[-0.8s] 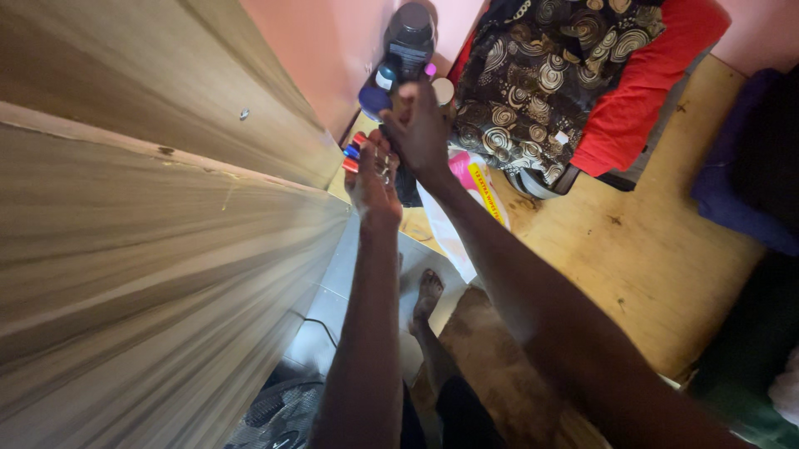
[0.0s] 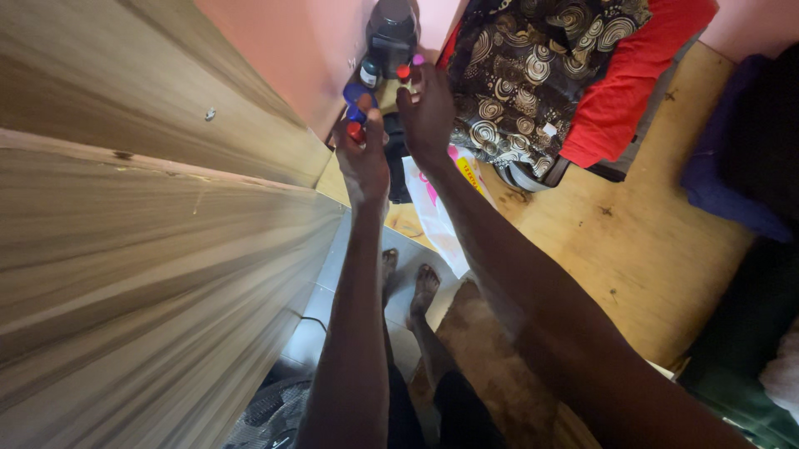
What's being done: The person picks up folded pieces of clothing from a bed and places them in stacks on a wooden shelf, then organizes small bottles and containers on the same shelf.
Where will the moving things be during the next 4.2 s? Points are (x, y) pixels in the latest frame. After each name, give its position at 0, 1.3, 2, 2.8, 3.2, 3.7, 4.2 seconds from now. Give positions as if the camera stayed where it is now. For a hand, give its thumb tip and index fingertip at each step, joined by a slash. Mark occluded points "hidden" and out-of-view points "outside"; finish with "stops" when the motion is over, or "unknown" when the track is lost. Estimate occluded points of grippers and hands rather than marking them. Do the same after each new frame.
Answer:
small bottle with blue cap: (357, 116) (375, 99) (396, 86) (387, 92) stops
small bottle with orange-red cap: (356, 131) (371, 113) (356, 123) (376, 102) (399, 92) (408, 81) (403, 84)
left hand: (374, 113)/(368, 104) (393, 107)/(379, 92) (366, 119)/(372, 119) (388, 106)/(376, 82) (406, 102)/(397, 77) (399, 139)/(396, 127) (409, 165)/(401, 152)
right hand: (400, 89)/(411, 66) (385, 123)/(387, 106) (394, 100)/(397, 89) (398, 112)/(400, 88) (395, 113)/(400, 90) (399, 90)/(409, 71) (399, 96)/(408, 73)

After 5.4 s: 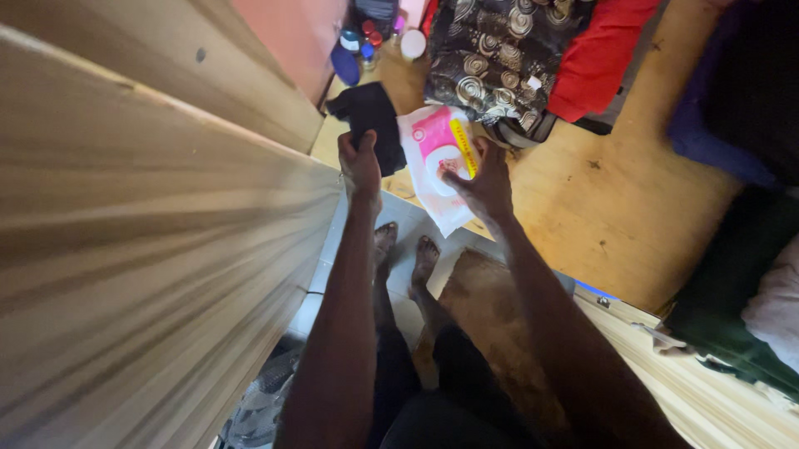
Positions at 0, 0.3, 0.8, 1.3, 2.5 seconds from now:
black fingerless gloves: (372, 125) (370, 150) (360, 148) (358, 140) (377, 121)
pink and white wipes pack: (443, 166) (435, 146) (404, 125) (394, 100) (417, 114)
left hand: (372, 134)/(365, 134) (360, 158)/(350, 145) (347, 154)/(344, 137) (351, 141)/(345, 125) (394, 153)/(396, 112)
right hand: (444, 173)/(481, 139) (437, 148)/(466, 128) (407, 114)/(412, 103) (393, 101)/(400, 104) (400, 115)/(414, 118)

